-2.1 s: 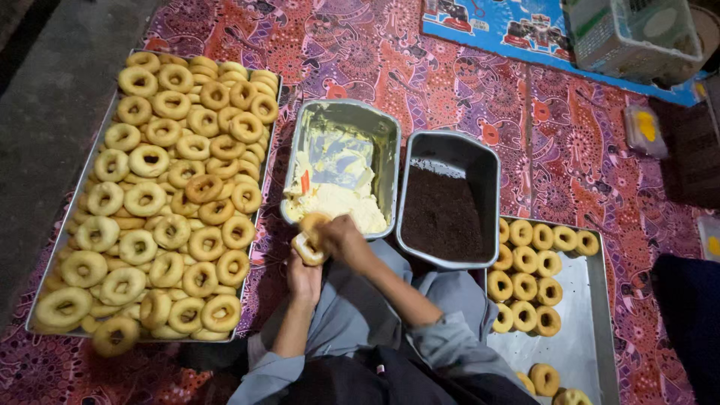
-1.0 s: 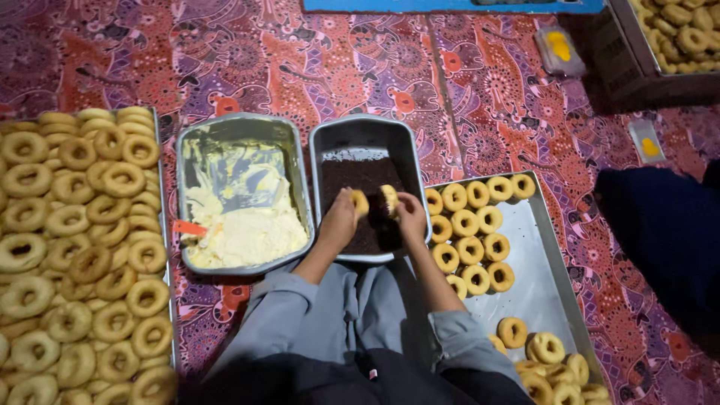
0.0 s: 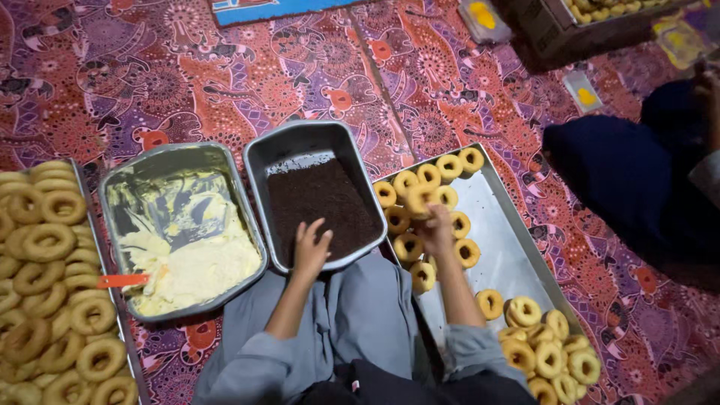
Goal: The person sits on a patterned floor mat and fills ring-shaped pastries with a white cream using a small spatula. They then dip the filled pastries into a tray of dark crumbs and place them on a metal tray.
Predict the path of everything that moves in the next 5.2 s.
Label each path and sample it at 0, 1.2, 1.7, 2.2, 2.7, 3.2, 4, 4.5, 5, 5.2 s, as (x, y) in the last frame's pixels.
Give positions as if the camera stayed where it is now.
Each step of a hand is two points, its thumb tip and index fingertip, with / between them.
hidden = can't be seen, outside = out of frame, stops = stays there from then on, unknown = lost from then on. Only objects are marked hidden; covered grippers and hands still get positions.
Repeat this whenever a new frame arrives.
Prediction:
ring doughnut: (422, 199) (464, 190) stops
ring doughnut: hidden hidden hidden (339, 314) (262, 344) (201, 352) (190, 322) (196, 326) (202, 317) (222, 306)
ring doughnut: hidden hidden hidden (370, 326) (288, 331) (160, 362) (148, 334) (154, 334) (181, 329) (215, 299)
left hand: (330, 232)/(324, 221) (289, 303)/(291, 285) (300, 331)/(304, 313) (337, 330)/(327, 303) (231, 347)/(251, 323) (171, 346)/(194, 327) (163, 331)/(179, 306) (176, 331)/(184, 310) (178, 329)/(193, 304) (203, 312)/(217, 290)
right hand: (432, 205)/(431, 204) (479, 310)/(508, 297) (480, 304)/(492, 291) (368, 311)/(357, 296) (291, 322)/(286, 302) (198, 369)/(171, 360) (179, 328)/(162, 323) (181, 335)/(165, 327) (214, 338)/(190, 330) (237, 313)/(222, 302)

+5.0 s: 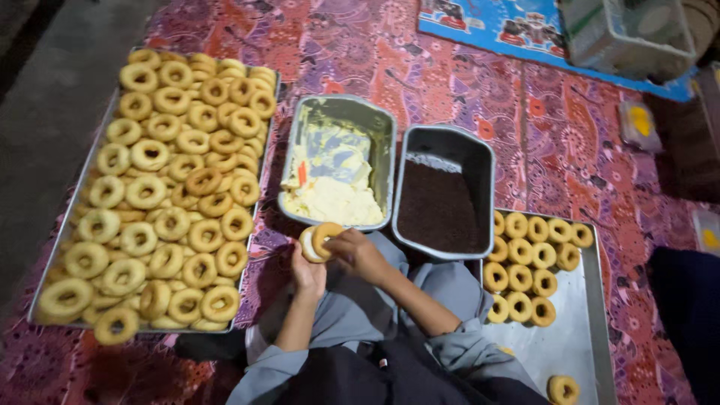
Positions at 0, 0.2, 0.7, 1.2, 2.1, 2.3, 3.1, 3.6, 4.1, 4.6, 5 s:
ring doughnut: (312, 245) (333, 244) (427, 209) (422, 211) (582, 287) hidden hidden hidden hidden hidden hidden
ring doughnut: (327, 239) (359, 230) (453, 216) (455, 200) (591, 280) (584, 263) stops
ring doughnut: (564, 390) (564, 390) (564, 390) (564, 390) hidden hidden (567, 386) (518, 359) (442, 292) (308, 262) (298, 248)
ring doughnut: (507, 367) (507, 367) (507, 367) (507, 367) (507, 367) (507, 367) (507, 367) (494, 364) (467, 282) (329, 211) (302, 230)
left hand: (293, 244)/(309, 232) (320, 240)/(333, 230) (425, 221)/(422, 215) (411, 208)/(421, 204) (401, 225)/(399, 216) (400, 228)/(400, 219) (410, 233)/(412, 220) (394, 271)/(397, 257) (427, 294)/(427, 279) (289, 251)/(305, 248) (278, 238)/(296, 228)
right hand: (338, 260)/(328, 244) (362, 250)/(359, 236) (460, 221)/(456, 216) (458, 215)/(464, 205) (596, 282)/(595, 280) (589, 261)/(585, 261) (527, 365)/(553, 365) (494, 365)/(503, 351) (448, 300)/(460, 285) (330, 228)/(328, 220) (313, 247)/(307, 234)

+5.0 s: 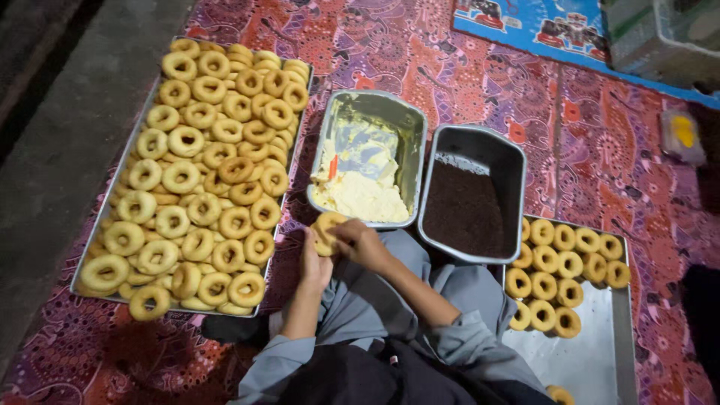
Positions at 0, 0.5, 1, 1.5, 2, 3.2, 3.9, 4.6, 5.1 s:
ring doughnut: (324, 243) (324, 246) (330, 248) (358, 247) (483, 216) (577, 286) hidden hidden hidden
ring doughnut: (331, 226) (335, 219) (353, 210) (402, 215) (488, 233) (577, 276) (586, 295) stops
ring doughnut: hidden hidden hidden hidden hidden hidden hidden (536, 372) (510, 380)
left hand: (305, 231)/(322, 223) (302, 236)/(317, 229) (311, 239)/(319, 230) (330, 239)/(344, 230) (454, 228)/(452, 221) (457, 232)/(448, 208) (442, 222)/(442, 221) (428, 250)/(431, 244) (428, 273)/(432, 267)
right hand: (340, 244)/(336, 230) (341, 238)/(337, 227) (349, 226)/(348, 216) (399, 222)/(403, 215) (498, 242)/(494, 229) (574, 286)/(571, 281) (600, 298)/(604, 311) (541, 366)/(547, 364) (513, 381)/(528, 372)

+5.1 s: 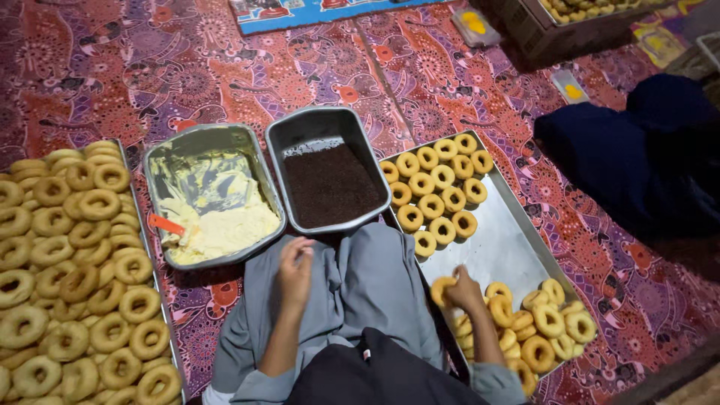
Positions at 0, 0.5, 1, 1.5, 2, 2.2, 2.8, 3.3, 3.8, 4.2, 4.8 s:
ring doughnut: (443, 290) (286, 263) (219, 285) (216, 278) (222, 270) (224, 270) (275, 239) (319, 192) (329, 201) (469, 212) hidden
ring doughnut: hidden (284, 237) (185, 239) (189, 242) (199, 240) (204, 246) (305, 191) (336, 182) (326, 176) (474, 179) (484, 162)
left hand: (310, 249)/(312, 242) (264, 255)/(282, 243) (190, 291)/(208, 277) (192, 287)/(203, 268) (197, 280)/(213, 261) (201, 280)/(216, 259) (257, 242)/(269, 232) (316, 198)/(314, 200) (317, 198)/(326, 190) (303, 237)/(298, 229) (293, 272)/(287, 267)
right hand: (444, 290)/(454, 274) (309, 241)/(305, 227) (210, 248)/(205, 237) (225, 251)/(218, 244) (237, 251)/(226, 241) (235, 260)/(225, 248) (317, 204)/(316, 197) (361, 194)/(353, 185) (345, 185)/(350, 173) (484, 203)/(478, 200) (488, 182)/(486, 187)

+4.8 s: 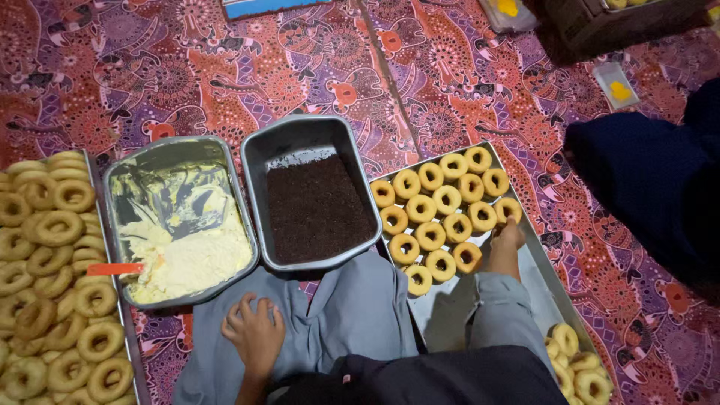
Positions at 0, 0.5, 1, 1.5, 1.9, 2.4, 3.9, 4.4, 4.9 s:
ring doughnut: hidden hidden hidden hidden hidden hidden (317, 301) (317, 316) (313, 329)
ring doughnut: hidden hidden hidden hidden hidden (479, 326) (335, 322) (363, 293) (358, 298)
left hand: (275, 311)/(268, 306) (277, 312)/(270, 305) (280, 314)/(272, 306) (280, 311)/(273, 305) (279, 308)/(273, 301) (281, 310)/(273, 302) (316, 300)/(325, 290) (319, 305)/(321, 295) (317, 318)/(320, 311)
right hand: (514, 208)/(512, 213) (558, 299)/(588, 308) (549, 374)/(543, 376) (549, 383)/(538, 382) (479, 308)/(491, 298) (465, 330)/(470, 308) (332, 324)/(331, 302) (366, 290)/(364, 277) (357, 293)/(356, 279)

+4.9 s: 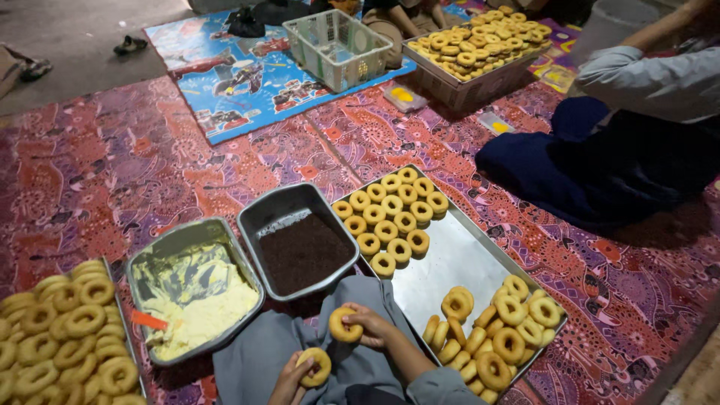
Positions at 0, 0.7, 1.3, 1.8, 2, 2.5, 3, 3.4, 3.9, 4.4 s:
ring doughnut: (313, 366) (274, 326) (283, 311) (296, 325) (294, 323) (295, 325) (294, 327) (294, 330) (292, 328) (229, 357)
ring doughnut: (345, 324) (300, 305) (298, 298) (320, 308) (319, 310) (319, 309) (317, 310) (316, 313) (319, 310) (250, 297)
left hand: (314, 352)/(316, 349) (251, 312)/(265, 308) (261, 304)/(280, 293) (279, 316)/(296, 310) (276, 317)/(295, 311) (278, 319)/(295, 312) (276, 322)/(296, 315) (276, 325)/(295, 318) (273, 325)/(297, 317) (206, 370)/(219, 349)
right hand: (343, 318)/(340, 309) (309, 295)/(305, 289) (301, 302)/(299, 285) (327, 305)/(324, 293) (324, 309)/(322, 297) (324, 310)/(322, 297) (322, 311)/(320, 299) (322, 314)/(319, 301) (323, 309)/(319, 298) (254, 302)/(250, 290)

